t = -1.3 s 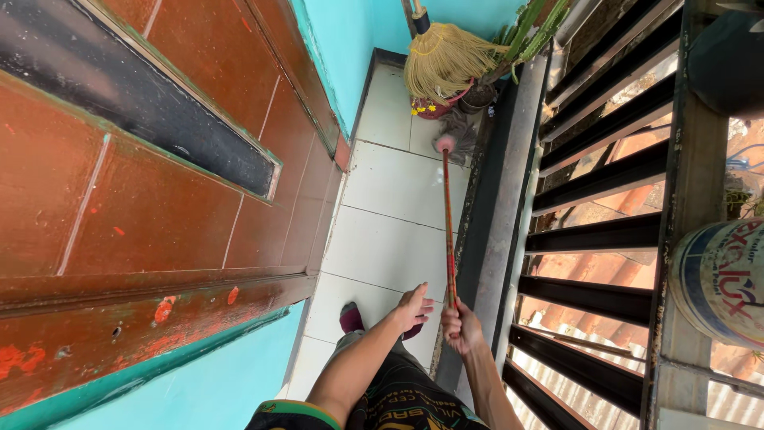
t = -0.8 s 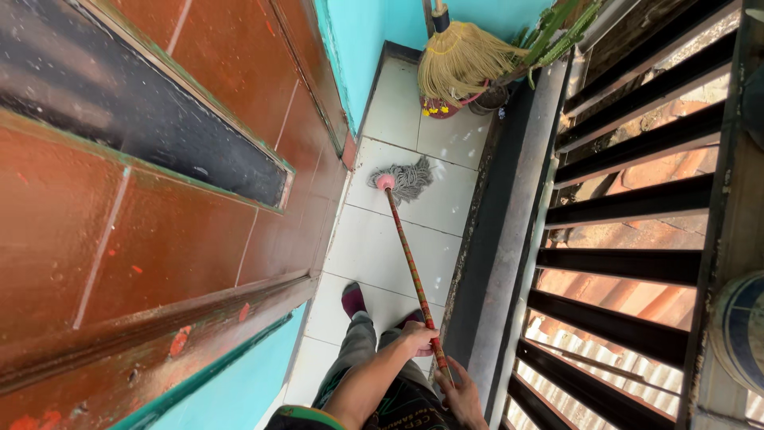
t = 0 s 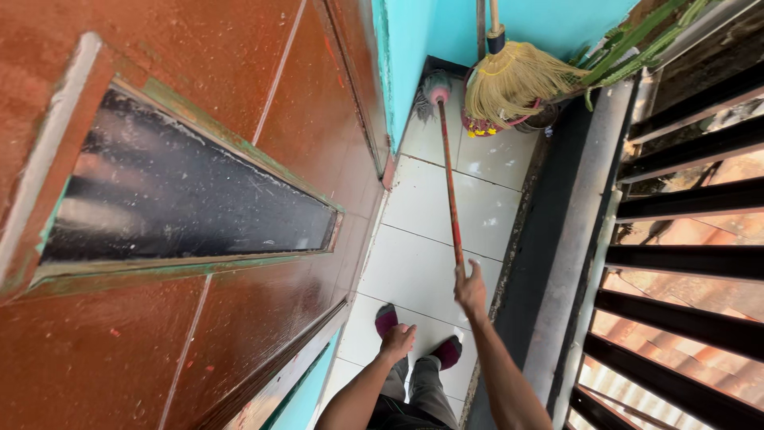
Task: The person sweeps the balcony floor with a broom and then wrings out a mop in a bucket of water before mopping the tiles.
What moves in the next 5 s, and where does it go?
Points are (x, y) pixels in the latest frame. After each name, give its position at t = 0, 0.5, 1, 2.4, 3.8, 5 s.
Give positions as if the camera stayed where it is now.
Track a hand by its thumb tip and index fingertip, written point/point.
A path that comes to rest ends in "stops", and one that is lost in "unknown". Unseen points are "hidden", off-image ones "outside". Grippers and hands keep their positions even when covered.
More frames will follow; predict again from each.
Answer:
string mop with red-orange handle: (449, 167) (446, 193) (442, 183) (428, 319) outside outside
left hand: (420, 323)/(417, 336) (428, 294)/(436, 304) (406, 311)/(410, 323) (448, 399)/(441, 395) outside outside
right hand: (458, 268)/(470, 263) (459, 287)/(444, 280) (455, 281)/(464, 261) outside outside outside

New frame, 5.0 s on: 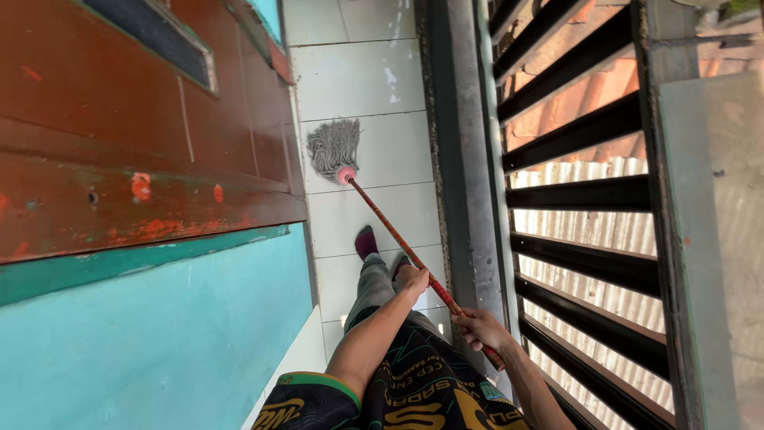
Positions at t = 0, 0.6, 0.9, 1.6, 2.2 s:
string mop with red-orange handle: (396, 236) (446, 237) (405, 231) (393, 223) (407, 192)
left hand: (427, 271)/(428, 280) (466, 289)/(450, 263) (444, 274)/(420, 257) (432, 260)/(408, 247) (427, 244)/(409, 222)
right hand: (454, 318)/(451, 322) (465, 331)/(459, 334) (452, 316)/(446, 316) (443, 304)/(441, 293) (418, 264)/(411, 259)

